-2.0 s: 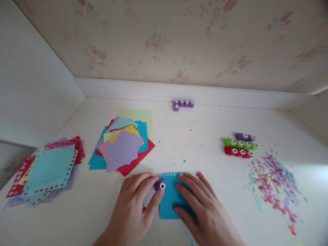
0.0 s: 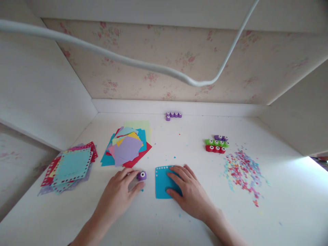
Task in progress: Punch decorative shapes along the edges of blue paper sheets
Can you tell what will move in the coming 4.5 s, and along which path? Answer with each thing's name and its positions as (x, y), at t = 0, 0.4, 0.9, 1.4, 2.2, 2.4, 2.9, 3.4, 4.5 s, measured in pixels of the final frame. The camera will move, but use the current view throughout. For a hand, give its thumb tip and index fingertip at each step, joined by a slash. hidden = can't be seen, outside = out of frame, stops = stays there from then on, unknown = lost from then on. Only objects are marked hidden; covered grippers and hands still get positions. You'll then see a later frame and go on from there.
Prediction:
blue paper sheet: (167, 179) (168, 178) (168, 178) (168, 178) (168, 178) (168, 178) (168, 178) (167, 174) (172, 173)
purple craft punch: (141, 176) (159, 180) (200, 146) (214, 137) stops
purple craft punch: (168, 118) (168, 118) (168, 118) (168, 118) (168, 118) (167, 118) (163, 133) (154, 176) (154, 173)
left hand: (142, 180)/(142, 172) (155, 183)/(158, 176) (158, 184)/(161, 176) (155, 181)/(160, 177) (155, 185)/(160, 187) (158, 191)/(163, 192) (155, 185)/(162, 181) (153, 178)/(157, 170) (152, 175)/(154, 169)

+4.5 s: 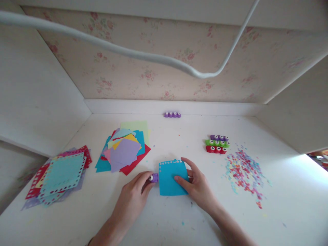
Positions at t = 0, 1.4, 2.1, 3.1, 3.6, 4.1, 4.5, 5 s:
blue paper sheet: (173, 178) (167, 184) stops
purple craft punch: (154, 178) (155, 177) (155, 175) (150, 186) (142, 188) (184, 170) (213, 137) hidden
left hand: (152, 181)/(154, 175) (155, 182)/(157, 175) (157, 183)/(157, 172) (150, 177)/(152, 182) (141, 189)/(144, 181) (152, 183)/(157, 176) (146, 187)/(154, 191) (144, 190)/(152, 198)
right hand: (177, 176)/(180, 160) (171, 190)/(167, 176) (172, 190)/(168, 176) (170, 194)/(168, 179) (169, 191)/(166, 176) (184, 165)/(182, 161) (212, 134)/(213, 135) (206, 134)/(210, 134)

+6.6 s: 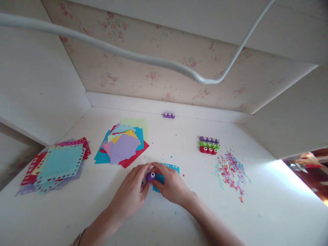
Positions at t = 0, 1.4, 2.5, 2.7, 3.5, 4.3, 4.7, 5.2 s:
purple craft punch: (151, 176) (156, 176) (157, 178) (157, 178) (157, 176) (158, 180) (137, 180) (167, 181)
left hand: (147, 180)/(152, 165) (154, 179)/(157, 173) (155, 183)/(158, 177) (155, 183)/(158, 177) (158, 176)/(157, 172) (158, 177)/(156, 181) (137, 183)/(138, 175) (163, 185)/(165, 174)
right hand: (154, 182)/(149, 166) (177, 172)/(178, 163) (170, 186)/(166, 172) (170, 187)/(167, 172) (170, 186)/(168, 172) (170, 188)/(169, 173) (170, 188)/(169, 173) (170, 188)/(164, 180)

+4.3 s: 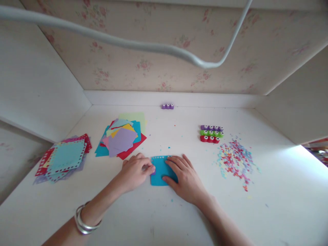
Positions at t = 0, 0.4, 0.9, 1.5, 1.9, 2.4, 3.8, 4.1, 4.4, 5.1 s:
blue paper sheet: (162, 171) (163, 171) (162, 170) (162, 170) (162, 170) (162, 170) (162, 170) (164, 170) (172, 164) (170, 165)
purple craft punch: (152, 170) (133, 170) (156, 170) (209, 122) (219, 123) (216, 124) stops
purple craft punch: (172, 107) (172, 107) (172, 107) (172, 107) (172, 107) (172, 107) (151, 168) (145, 162) (150, 166) (152, 167)
left hand: (154, 167)/(152, 171) (133, 173)/(135, 166) (154, 174)/(157, 164) (148, 171)/(151, 167) (148, 168)/(152, 165) (147, 169)/(152, 166) (148, 169)/(151, 161) (143, 163)/(147, 157) (149, 168)/(150, 161) (150, 167)/(153, 161)
right hand: (165, 177)/(164, 163) (166, 177)/(164, 164) (160, 177)/(155, 169) (211, 123)/(213, 122) (219, 123)/(222, 123) (214, 113)/(217, 114) (152, 169)/(148, 158) (165, 171)/(166, 155) (171, 161)/(176, 150) (169, 164)/(174, 148)

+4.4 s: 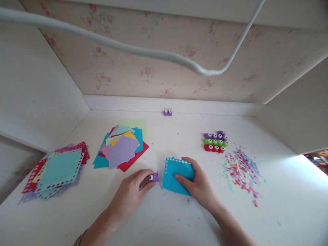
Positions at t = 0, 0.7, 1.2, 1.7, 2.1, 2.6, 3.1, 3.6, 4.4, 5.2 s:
left hand: (153, 182)/(155, 174) (155, 181)/(158, 174) (156, 182)/(159, 175) (155, 182)/(160, 176) (155, 184)/(160, 178) (155, 183)/(160, 177) (155, 183)/(158, 174) (156, 183)/(158, 173) (154, 182)/(156, 172) (156, 185)/(161, 178)
right hand: (177, 174)/(182, 160) (175, 177)/(179, 158) (174, 178)/(178, 160) (174, 179)/(177, 161) (176, 175)/(179, 161) (176, 176)/(179, 161) (176, 177)/(179, 161) (178, 176)/(181, 158) (178, 174)/(185, 153) (177, 179)/(182, 158)

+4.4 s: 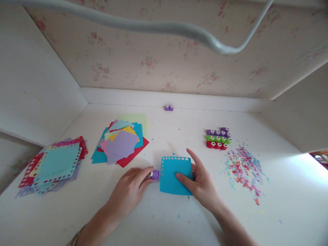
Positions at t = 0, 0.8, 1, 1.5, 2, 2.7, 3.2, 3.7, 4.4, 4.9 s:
blue paper sheet: (176, 176) (174, 178) (174, 178) (170, 175) stops
purple craft punch: (155, 175) (157, 179) (157, 178) (156, 179) (158, 179) (158, 178) (159, 184) (141, 183) (181, 188) (224, 126)
left hand: (154, 180)/(156, 169) (156, 182)/(161, 176) (157, 183)/(161, 176) (156, 185)/(159, 177) (156, 184)/(159, 178) (160, 177)/(160, 178) (159, 178)/(156, 181) (142, 185)/(143, 176) (164, 187)/(165, 174) (152, 176)/(155, 170)
right hand: (179, 171)/(187, 150) (177, 176)/(183, 155) (176, 177)/(181, 156) (175, 184)/(171, 168) (172, 187)/(169, 171) (172, 188)/(169, 171) (170, 189)/(168, 171) (171, 187)/(169, 170) (183, 181)/(178, 176) (222, 124)/(222, 124)

